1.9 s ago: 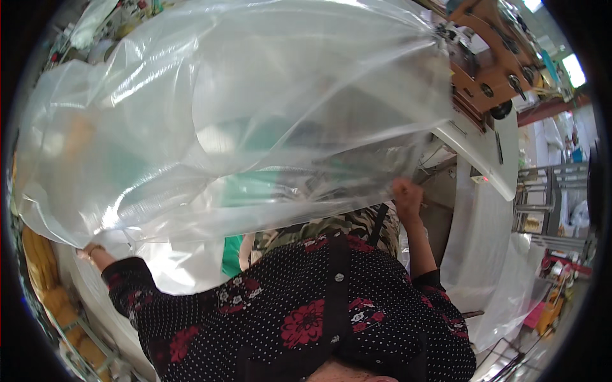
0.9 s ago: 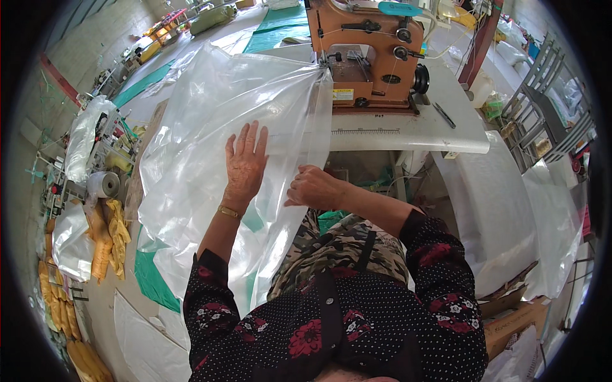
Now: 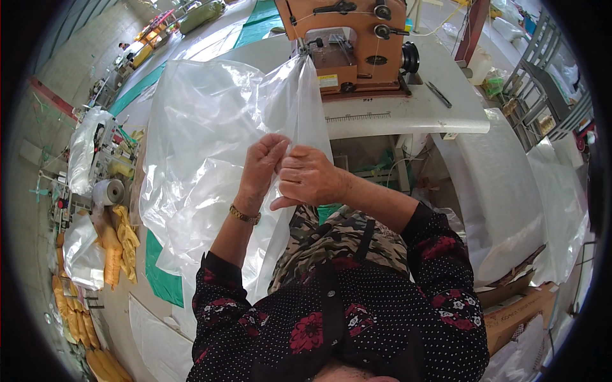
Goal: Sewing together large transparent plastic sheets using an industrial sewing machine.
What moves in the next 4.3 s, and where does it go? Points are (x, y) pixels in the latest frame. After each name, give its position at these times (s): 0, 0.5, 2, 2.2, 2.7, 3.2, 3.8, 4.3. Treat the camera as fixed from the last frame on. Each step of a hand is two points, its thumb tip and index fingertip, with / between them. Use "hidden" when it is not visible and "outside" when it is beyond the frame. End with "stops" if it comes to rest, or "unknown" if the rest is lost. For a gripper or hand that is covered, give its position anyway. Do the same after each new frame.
large transparent plastic sheet: (228, 158) (221, 162) (205, 139) (212, 142) (206, 147) (212, 146) (211, 154) (210, 154)
left hand: (284, 140)/(288, 144) (282, 141)/(288, 145) (265, 157)/(268, 152) (275, 160)/(278, 149) (271, 159)/(274, 154) (279, 163)/(281, 148) (281, 163)/(282, 136) (285, 155)/(282, 132)
right hand: (274, 207)/(300, 189) (264, 218)/(282, 196) (217, 188)/(209, 180) (231, 194)/(225, 188) (228, 190)/(223, 187) (297, 98)/(296, 94) (297, 85)/(300, 80) (302, 90)/(299, 84)

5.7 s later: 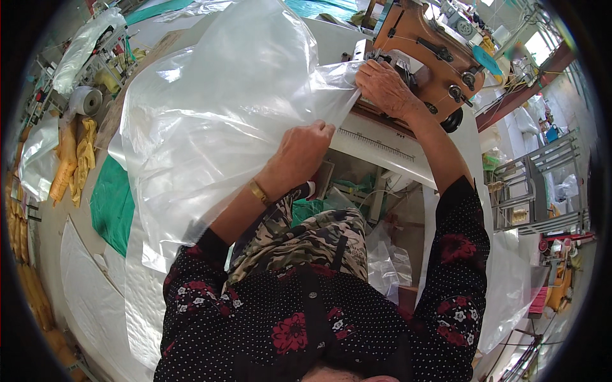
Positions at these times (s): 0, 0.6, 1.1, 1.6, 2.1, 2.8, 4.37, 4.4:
large transparent plastic sheet: (225, 124) (236, 128) (237, 118) (245, 115) (244, 115) (256, 98) (247, 133) (246, 132)
left hand: (323, 140)/(335, 121) (328, 154)/(334, 138) (336, 157)/(343, 139) (336, 157)/(345, 142) (344, 158)/(351, 142) (351, 117)/(355, 107) (305, 177)/(312, 163) (305, 179)/(313, 163)
right hand: (362, 86)/(362, 83) (359, 87)/(370, 75) (360, 88)/(370, 72) (385, 18)/(394, 10) (379, 57)/(388, 50) (379, 131)/(385, 132) (296, 194)/(302, 196) (298, 200)/(304, 204)

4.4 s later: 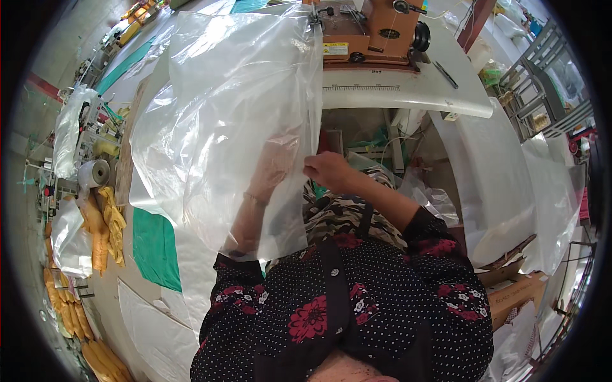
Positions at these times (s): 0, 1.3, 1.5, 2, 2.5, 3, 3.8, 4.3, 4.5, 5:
large transparent plastic sheet: (232, 129) (234, 134) (233, 132) (223, 135) (223, 139) (222, 124) (217, 126) (228, 147) (226, 147) (223, 149)
left hand: (301, 148)/(303, 130) (248, 92)/(262, 57) (231, 56)/(232, 32) (281, 146)/(283, 149) (292, 150)/(293, 151) (265, 148)/(265, 150) (293, 161)/(294, 157) (291, 161)/(290, 149) (295, 155)/(290, 138) (287, 145)/(286, 141)
right hand: (305, 170)/(313, 172) (359, 163)/(364, 159) (354, 160)/(356, 157) (313, 180)/(315, 180) (294, 189)/(299, 186) (305, 147)/(312, 144) (285, 158)/(286, 156) (297, 117)/(296, 112) (301, 127)/(298, 119) (306, 101)/(308, 91)

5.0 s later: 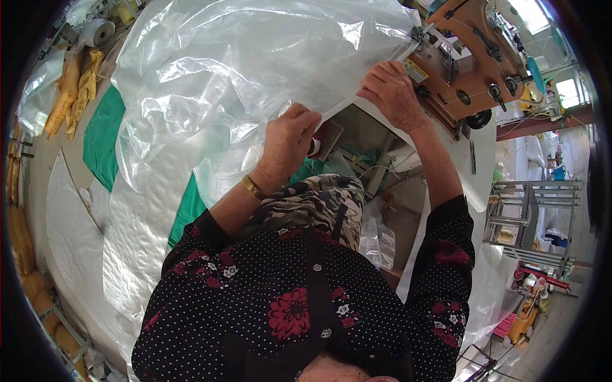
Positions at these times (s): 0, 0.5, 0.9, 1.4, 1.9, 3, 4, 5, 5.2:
large transparent plastic sheet: (249, 81) (250, 83) (277, 61) (295, 36) (280, 52) (257, 87) (267, 80) (264, 89) (264, 91)
left hand: (315, 120)/(317, 116) (321, 132)/(333, 122) (343, 144)/(348, 141) (384, 86)/(383, 84) (351, 64)/(359, 48) (317, 52)/(323, 50) (339, 133)/(332, 125) (338, 149)/(336, 149) (335, 151)/(335, 151)
right hand: (360, 94)/(369, 87) (384, 64)/(389, 57) (384, 76)/(395, 67) (389, 77)/(397, 64) (402, 74)/(411, 62) (346, 120)/(361, 112) (276, 198)/(290, 192) (311, 197)/(316, 193) (303, 197)/(310, 195)

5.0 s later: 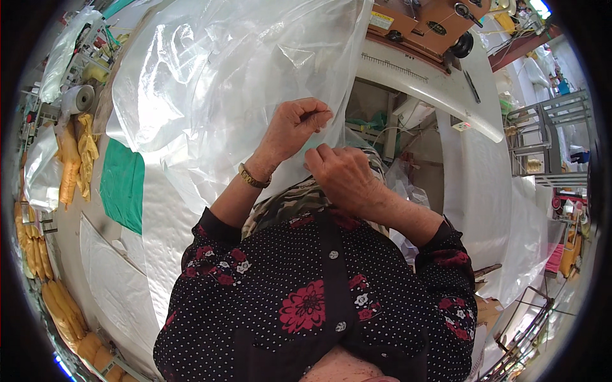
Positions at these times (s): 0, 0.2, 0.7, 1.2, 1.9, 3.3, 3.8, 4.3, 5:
large transparent plastic sheet: (239, 86) (239, 88) (234, 87) (238, 87) (235, 33) (217, 94) (220, 88) (224, 57) (237, 40)
left hand: (329, 117)/(327, 118) (327, 119)/(327, 120) (316, 117)/(317, 117) (316, 114)/(311, 119) (322, 84)/(313, 82) (312, 127)/(307, 112) (300, 125)/(308, 101) (301, 123)/(312, 105) (316, 119)/(329, 109)
right hand: (319, 172)/(322, 166) (311, 173)/(317, 169) (293, 171)/(303, 168) (292, 169)/(301, 167) (211, 53)/(237, 29) (323, 119)/(317, 115) (323, 99)/(327, 89) (326, 86)/(338, 68) (341, 38)/(350, 26)

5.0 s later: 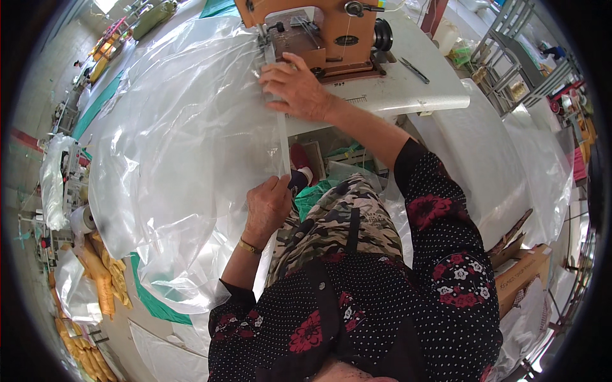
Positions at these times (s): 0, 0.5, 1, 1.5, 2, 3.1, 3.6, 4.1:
large transparent plastic sheet: (186, 158) (180, 143) (179, 135) (175, 135) (173, 129) (163, 147) (157, 153) (153, 157)
dark metal thread snips: (414, 70) (414, 70) (414, 70) (414, 70) (414, 70) (410, 69) (408, 67) (359, 95)
left hand: (284, 189)/(289, 177) (276, 127)/(279, 119) (268, 87)/(269, 78) (266, 94)/(269, 80) (261, 79)/(261, 70) (240, 67)/(242, 64) (227, 83)/(225, 84) (225, 96)/(223, 98)
right hand: (269, 106)/(270, 91) (274, 98)/(268, 83) (277, 81)/(266, 60) (278, 80)/(267, 63) (275, 80)/(266, 62) (405, 81)/(416, 68) (407, 74)/(414, 72) (371, 102)/(375, 102)

